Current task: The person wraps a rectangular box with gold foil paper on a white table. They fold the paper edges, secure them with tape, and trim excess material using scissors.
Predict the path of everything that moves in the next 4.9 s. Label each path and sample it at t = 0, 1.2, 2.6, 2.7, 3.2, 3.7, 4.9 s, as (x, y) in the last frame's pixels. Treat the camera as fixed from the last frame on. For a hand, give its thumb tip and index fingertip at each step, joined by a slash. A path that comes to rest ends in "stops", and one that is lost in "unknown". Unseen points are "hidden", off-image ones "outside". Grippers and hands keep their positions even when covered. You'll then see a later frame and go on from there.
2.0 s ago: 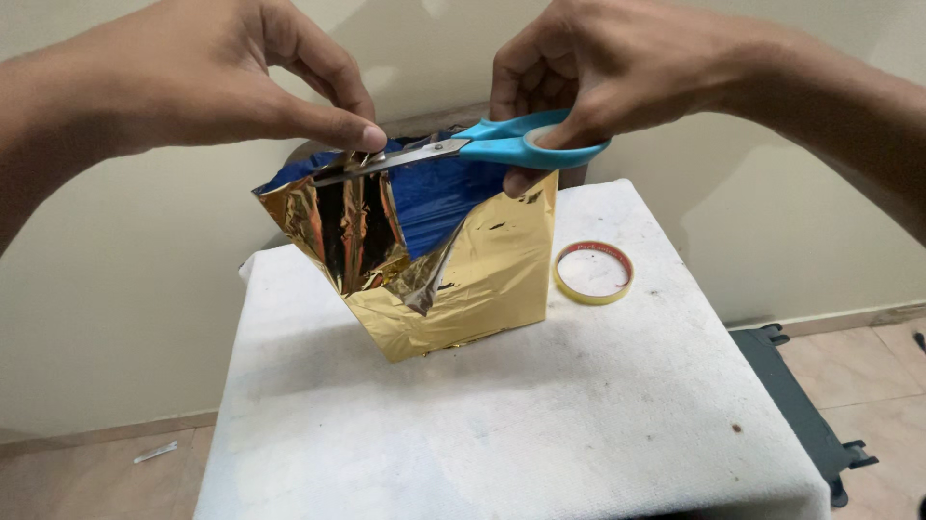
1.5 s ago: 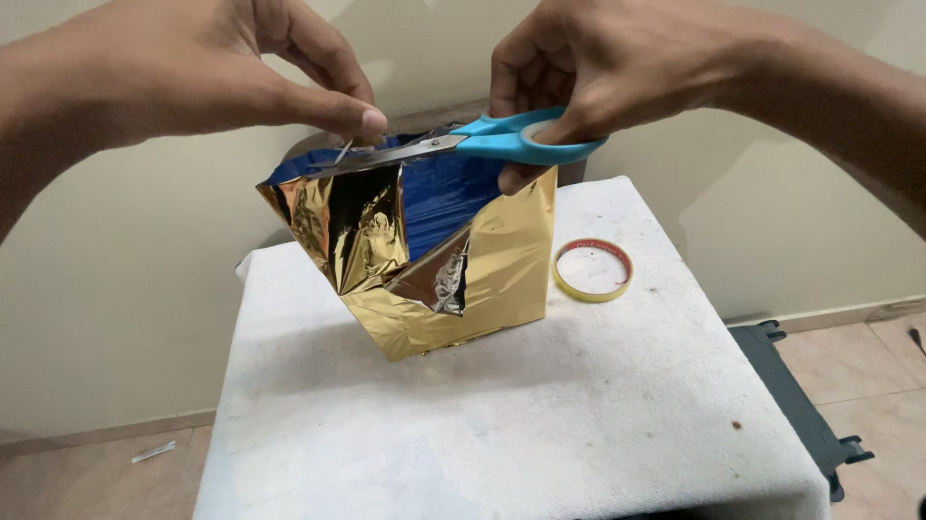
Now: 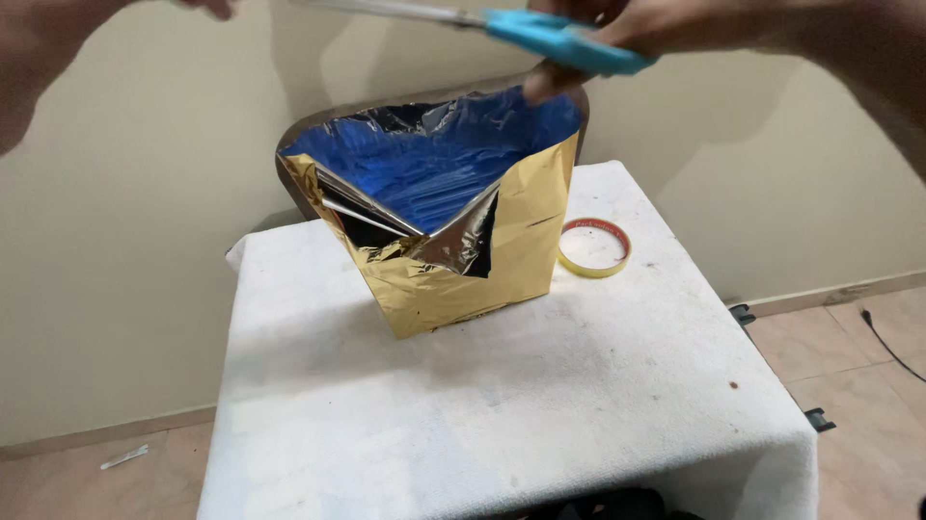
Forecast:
blue-handled scissors: (518, 29) (686, 108) (560, 179) (544, 187) stops
gold foil wrapping paper: (438, 224) (432, 208) (420, 222) (420, 214) (422, 201) (429, 199) (420, 198)
left hand: (244, 67)/(232, 54) (404, 197)/(383, 205) (394, 234)/(372, 220) (394, 234)/(374, 225) (376, 188)/(358, 190) (375, 165)/(362, 169) (402, 233)/(199, 128)
right hand: (556, 98)/(579, 68) (663, 139)/(689, 137) (309, 162)/(352, 138) (349, 161)/(363, 121) (385, 135)/(386, 114) (358, 111)/(368, 106) (399, 165)/(382, 95)

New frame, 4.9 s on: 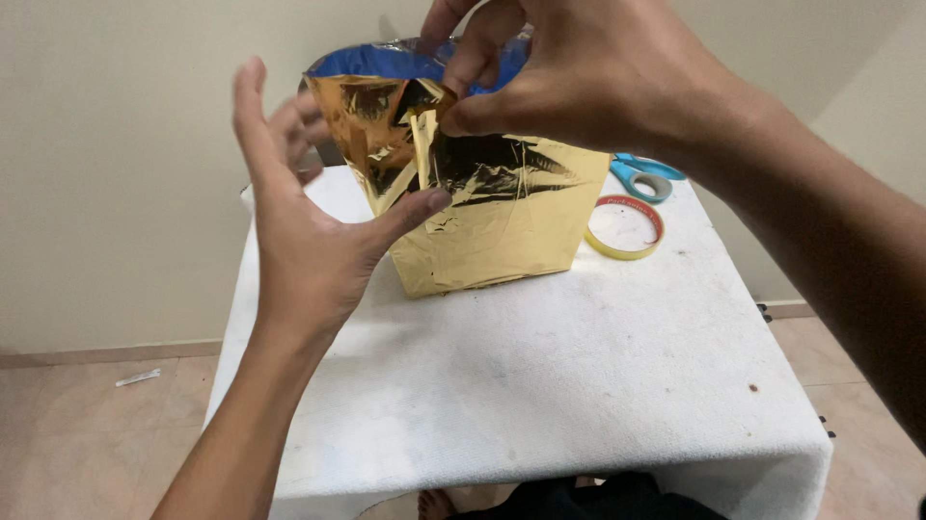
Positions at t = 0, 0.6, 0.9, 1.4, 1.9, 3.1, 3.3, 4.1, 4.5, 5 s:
gold foil wrapping paper: (470, 170) (471, 176) (473, 177) (483, 159) (481, 167) (482, 167) (487, 165) (488, 168) (491, 169) (506, 171)
left hand: (451, 206)/(251, 64) (451, 176)/(405, 150) (450, 175)/(410, 152) (439, 168)/(401, 148) (452, 180)/(401, 149) (414, 159)/(373, 153) (415, 160)/(371, 150) (421, 162)/(377, 162) (423, 158)/(401, 158) (444, 155)/(461, 147)
right hand: (459, 132)/(451, 50) (458, 101)/(462, 46) (459, 94)/(455, 41) (484, 301)/(471, 192) (493, 279)/(495, 168) (546, 225)/(574, 132) (569, 165)/(590, 132) (584, 134)/(558, 153) (580, 140)/(566, 96) (580, 146)/(566, 96)

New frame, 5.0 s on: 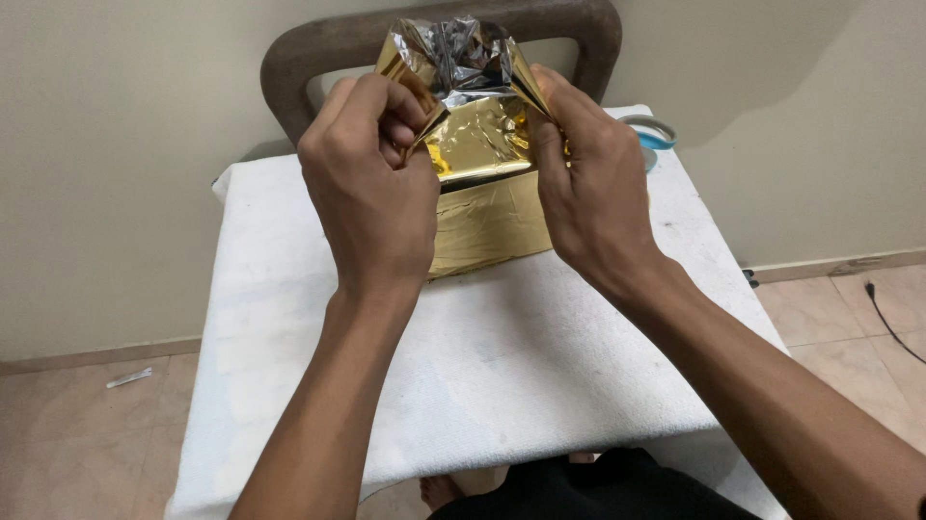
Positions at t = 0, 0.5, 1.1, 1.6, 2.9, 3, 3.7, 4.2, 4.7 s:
gold foil wrapping paper: (470, 144) (470, 142) (437, 140) (443, 139) (463, 138) (450, 138) (455, 132) (450, 124) (436, 120)
left hand: (404, 132)/(420, 123) (460, 130)/(447, 131) (408, 175)/(301, 138) (398, 151)/(365, 144) (420, 118)/(359, 84) (455, 131)/(330, 92) (407, 132)/(286, 106) (464, 125)/(415, 115) (507, 159)/(490, 129)
right hand: (543, 113)/(526, 61) (529, 123)/(522, 74) (516, 124)/(519, 60) (526, 130)/(524, 120) (537, 108)/(514, 86) (541, 103)/(521, 87) (549, 115)/(572, 79) (554, 110)/(554, 88) (547, 109)/(544, 91)

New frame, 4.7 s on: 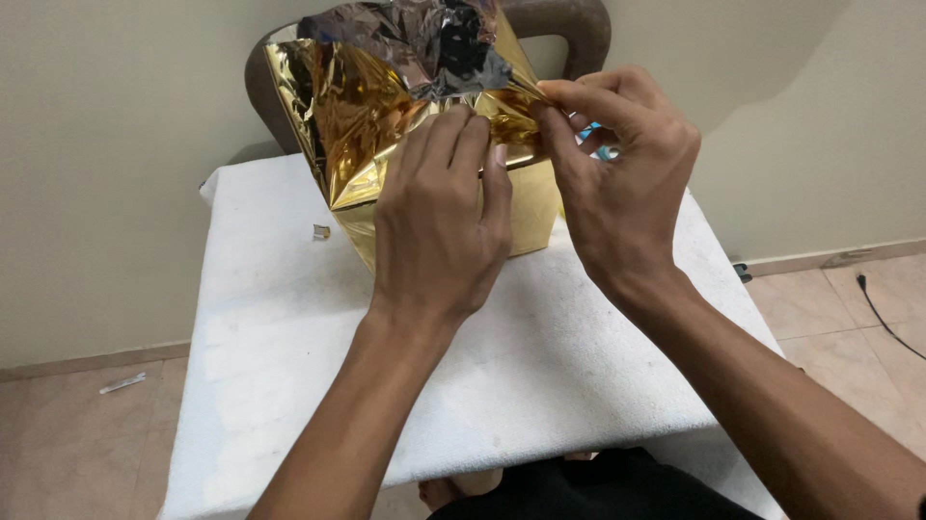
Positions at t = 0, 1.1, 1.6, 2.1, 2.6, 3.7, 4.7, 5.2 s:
left hand: (500, 158)/(482, 127) (493, 163)/(484, 125) (490, 164)/(479, 127) (491, 165)/(478, 125) (489, 170)/(479, 126) (512, 188)/(497, 131) (496, 168)/(500, 123) (505, 165)/(497, 156)
right hand: (541, 107)/(537, 88) (540, 141)/(591, 60) (534, 119)/(522, 80) (520, 123)/(540, 67) (516, 102)/(515, 88) (548, 106)/(526, 76) (504, 161)/(491, 114) (581, 166)/(580, 97)

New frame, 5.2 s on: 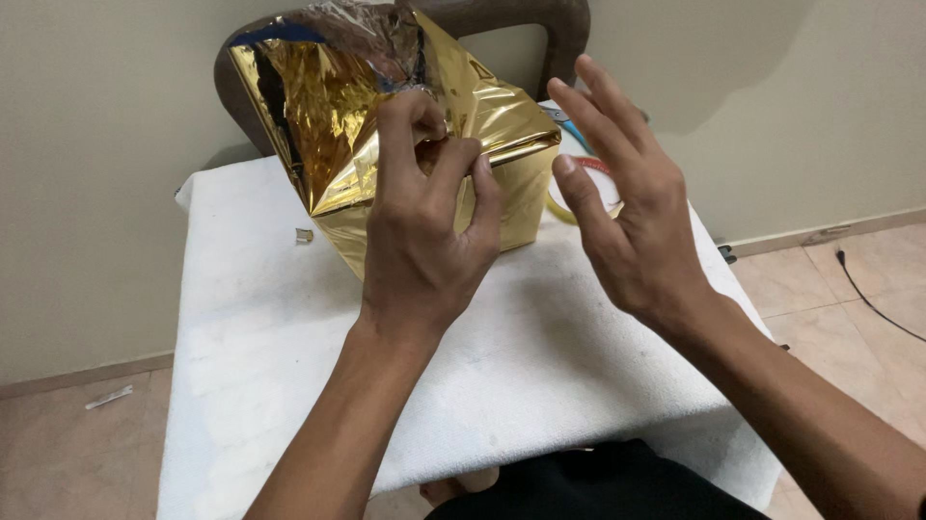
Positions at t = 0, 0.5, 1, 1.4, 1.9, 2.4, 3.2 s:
gold foil wrapping paper: (394, 123) (400, 124) (400, 121) (389, 122) (429, 132) (427, 135) (443, 137)
left hand: (486, 162)/(477, 153) (487, 178)/(485, 145) (481, 178)/(482, 149) (476, 181)/(485, 150) (421, 170)/(395, 119) (347, 110)/(320, 101) (411, 144)/(402, 140)
right hand: (562, 162)/(559, 91) (524, 196)/(520, 126) (508, 178)/(511, 55) (506, 197)/(479, 83) (507, 212)/(480, 112) (505, 219)/(484, 114) (496, 229)/(476, 117)

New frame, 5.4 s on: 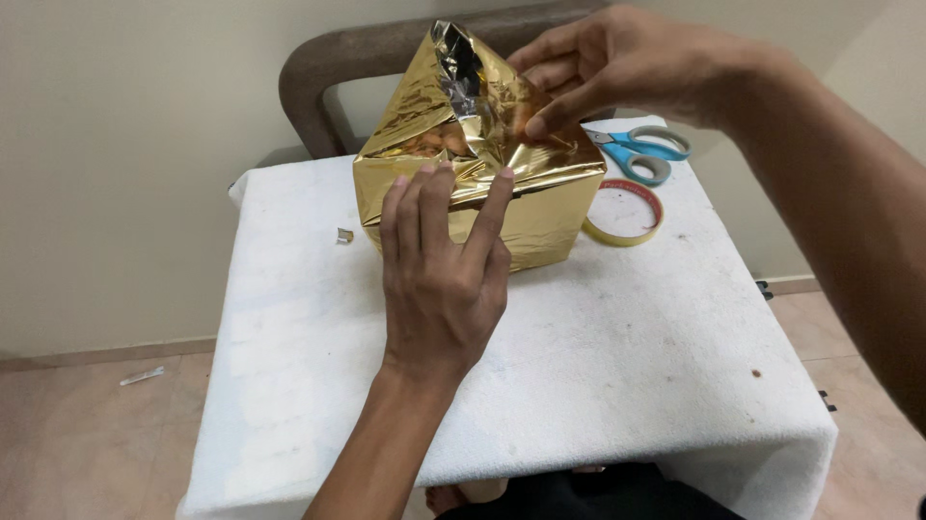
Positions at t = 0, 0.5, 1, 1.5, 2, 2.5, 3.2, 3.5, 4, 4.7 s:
left hand: (493, 233)/(504, 171) (493, 235)/(501, 173) (500, 232)/(510, 164) (498, 236)/(505, 172) (494, 234)/(505, 171) (496, 225)/(506, 164) (463, 169)/(443, 139) (460, 164)/(452, 148) (471, 179)/(456, 152) (506, 188)/(501, 182)
right hand: (542, 117)/(512, 68) (443, 115)/(461, 13) outside/(381, 24) outside/(393, 51) (513, 100)/(518, 46) (556, 134)/(532, 127) (524, 189)/(525, 142) (525, 190)/(529, 152) (520, 186)/(526, 160) (551, 181)/(561, 134)

